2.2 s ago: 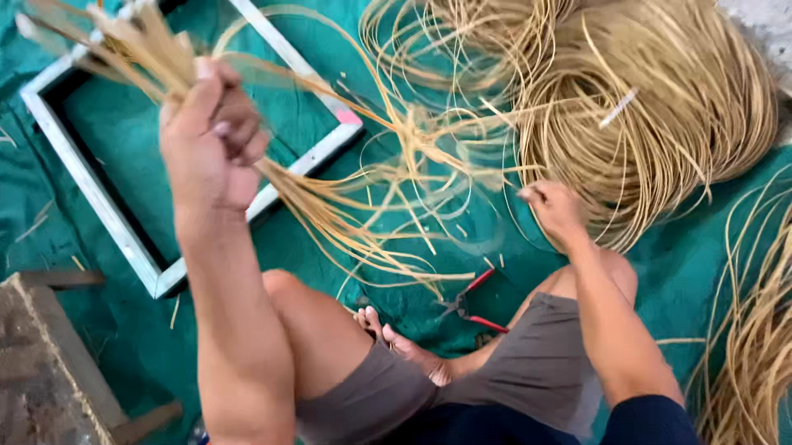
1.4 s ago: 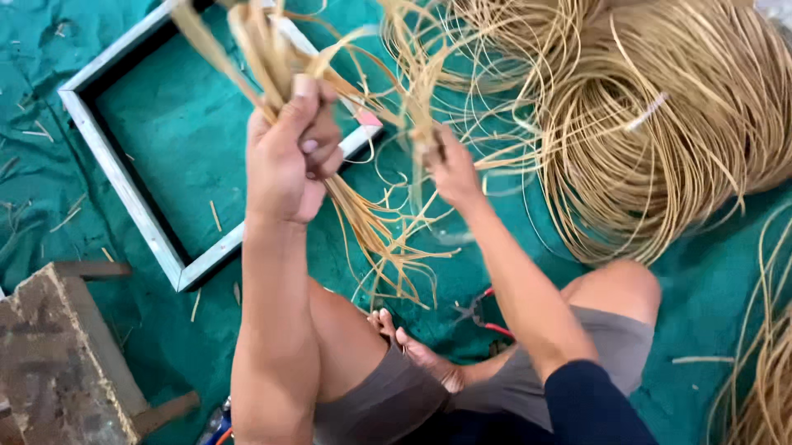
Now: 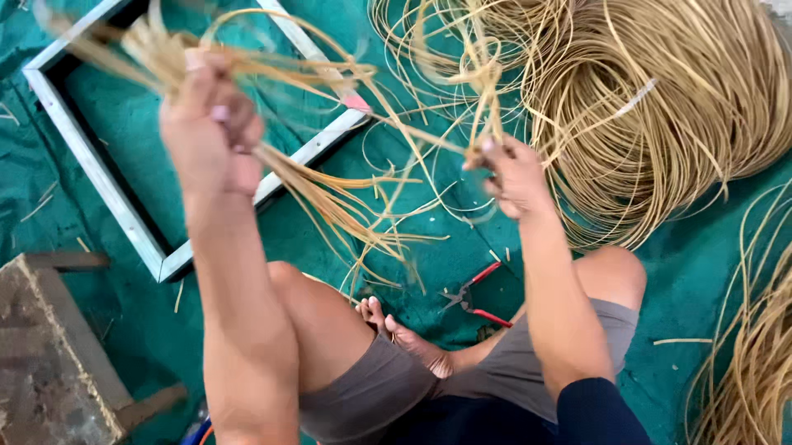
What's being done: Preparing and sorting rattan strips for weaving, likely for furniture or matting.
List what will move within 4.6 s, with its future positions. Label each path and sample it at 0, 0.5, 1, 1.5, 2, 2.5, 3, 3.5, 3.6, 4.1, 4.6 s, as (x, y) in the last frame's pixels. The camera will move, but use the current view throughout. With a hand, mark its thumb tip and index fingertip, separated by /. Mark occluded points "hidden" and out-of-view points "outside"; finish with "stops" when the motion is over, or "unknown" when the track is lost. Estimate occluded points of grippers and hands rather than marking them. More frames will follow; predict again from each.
bundle of rattan strips: (254, 148) (188, 148) (401, 143) (350, 151) (436, 184) (392, 217) (414, 205) (363, 201) (364, 179) (386, 214) (431, 219)
red-handled cutters: (473, 298) (473, 298) (473, 298) (473, 298) (473, 298) (473, 298) (473, 298) (473, 298) (473, 298) (489, 286) (498, 251)
left hand: (199, 55)/(221, 69) (101, 89)/(116, 88) (384, 78)/(407, 90) (190, 26)/(207, 62) (443, 111)/(458, 130) (422, 113)/(434, 137) (465, 181)/(450, 209) (380, 115)/(408, 99) (374, 62)/(380, 93) (450, 155)/(450, 182) (488, 194)/(472, 221)
right hand: (479, 140)/(476, 144) (616, 160)/(628, 136) (421, 168)/(398, 135) (485, 215)/(518, 221) (443, 201)/(427, 196) (416, 280)/(408, 267) (494, 159)/(486, 147) (483, 214)/(478, 209) (451, 285)/(442, 289) (458, 283)/(459, 270) (488, 237)/(448, 246)

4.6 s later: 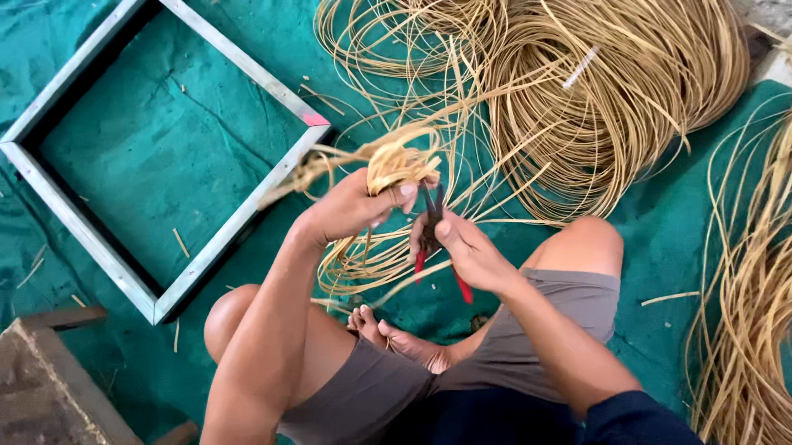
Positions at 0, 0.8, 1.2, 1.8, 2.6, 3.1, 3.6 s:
bundle of rattan strips: (377, 216) (367, 222) (379, 224) (399, 236) (415, 234) (414, 233) (374, 223)
red-handled cutters: (437, 235) (487, 206) (592, 104) (464, 194) (461, 237) (461, 240) (450, 272)
left hand: (425, 183)/(418, 211) (415, 179)/(409, 203) (424, 193)/(410, 212) (444, 227)/(434, 237) (430, 227)/(448, 214) (437, 211)/(450, 201) (394, 133)/(394, 113)
right hand: (437, 224)/(407, 240) (519, 185)/(507, 190) (541, 114)/(555, 85) (443, 217)/(430, 193) (450, 241)/(427, 225) (458, 243)/(429, 248) (434, 283)/(442, 275)

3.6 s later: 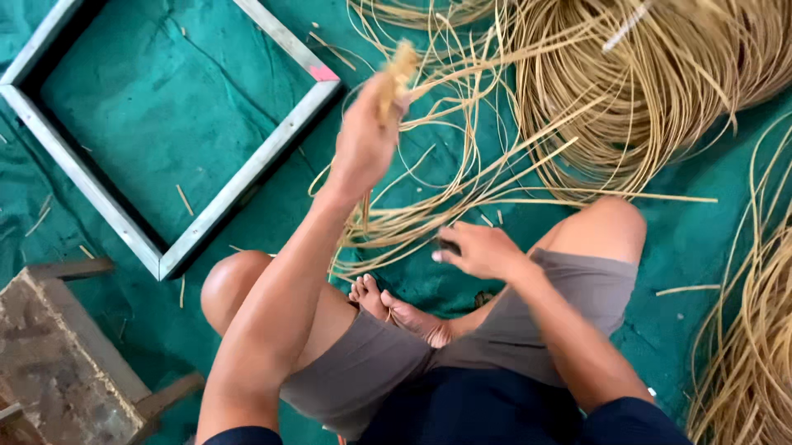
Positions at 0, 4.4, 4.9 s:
bundle of rattan strips: (377, 192) outside outside
left hand: (404, 92)/(406, 68) (192, 363)/(243, 344) (294, 286)/(310, 263)

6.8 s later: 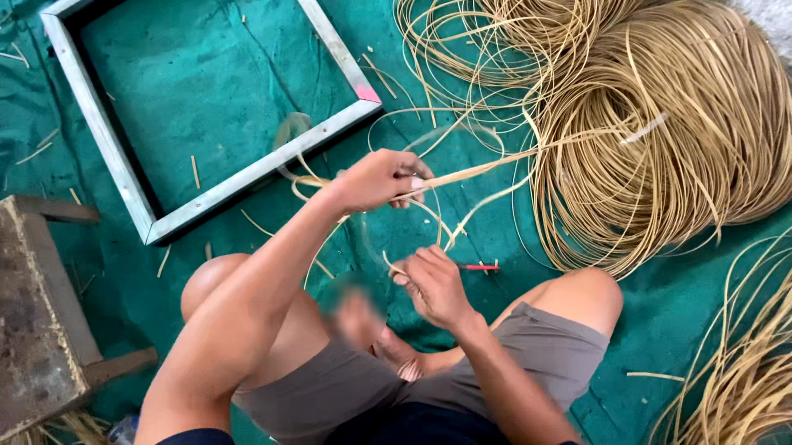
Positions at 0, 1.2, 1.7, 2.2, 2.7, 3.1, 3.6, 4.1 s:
few loose rattan strands: (421, 198) (376, 216) (371, 226) (329, 200) (343, 202) (331, 207) (333, 202) (338, 203)
left hand: (419, 184)/(429, 179) (367, 211)/(364, 208) (347, 221)/(363, 216) (193, 134)/(199, 129) (230, 134)/(227, 135) (225, 128)/(226, 136) (262, 140)/(256, 146) (241, 173)/(229, 161)
right hand: (391, 279)/(403, 280) (393, 234)/(383, 224) (382, 233)/(385, 220) (404, 238)/(406, 212) (458, 215)/(454, 179) (417, 195)/(411, 156) (403, 206)/(382, 175) (424, 232)/(402, 197)

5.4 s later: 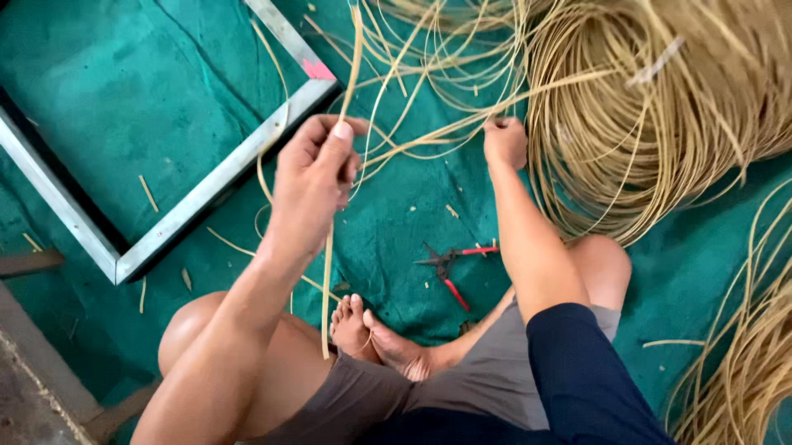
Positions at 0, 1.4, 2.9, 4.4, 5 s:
few loose rattan strands: (384, 148) (468, 167) (442, 189) (381, 207) (350, 115)
left hand: (346, 128)/(365, 131) (487, 171)/(502, 158) (392, 186)/(411, 181) (364, 131)/(374, 149) (224, 103)/(236, 73)
right hand: (493, 123)/(495, 126) (522, 153)/(517, 149) (507, 141)/(493, 141) (396, 211)/(393, 203) (571, 167)/(558, 154)

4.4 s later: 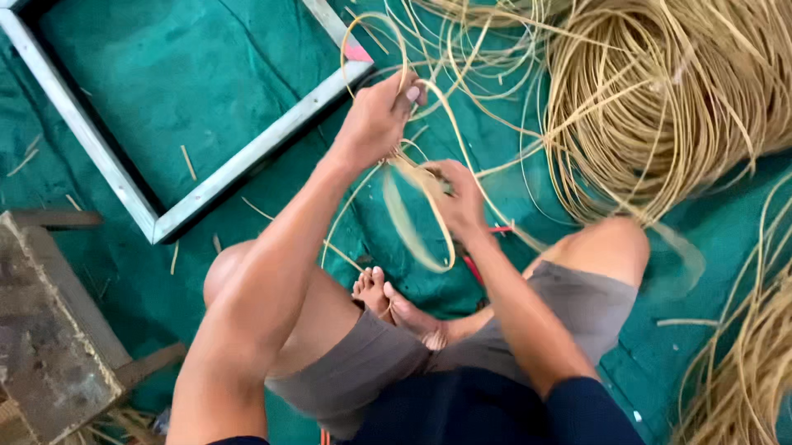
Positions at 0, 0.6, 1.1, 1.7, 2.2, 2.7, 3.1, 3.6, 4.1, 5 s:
few loose rattan strands: (415, 167) (389, 86) (377, 157) (390, 133) (393, 130) (378, 127) (371, 123) (449, 146) (371, 132) (400, 144)
left hand: (408, 88)/(415, 105) (284, 64)/(297, 38) (366, 60)/(379, 68) (377, 27)/(380, 32) (344, 49)/(351, 26) (335, 33)/(332, 13) (327, 64)/(326, 38) (458, 160)/(469, 162) (347, 138)/(344, 153) (397, 100)/(412, 106)
right hand: (424, 177)/(422, 170) (588, 147)/(575, 136) (381, 171)/(379, 156) (450, 150)/(446, 138) (464, 163)/(457, 155) (517, 176)/(505, 179) (649, 163)/(641, 149) (477, 147)/(465, 119) outside (417, 179)/(404, 184)

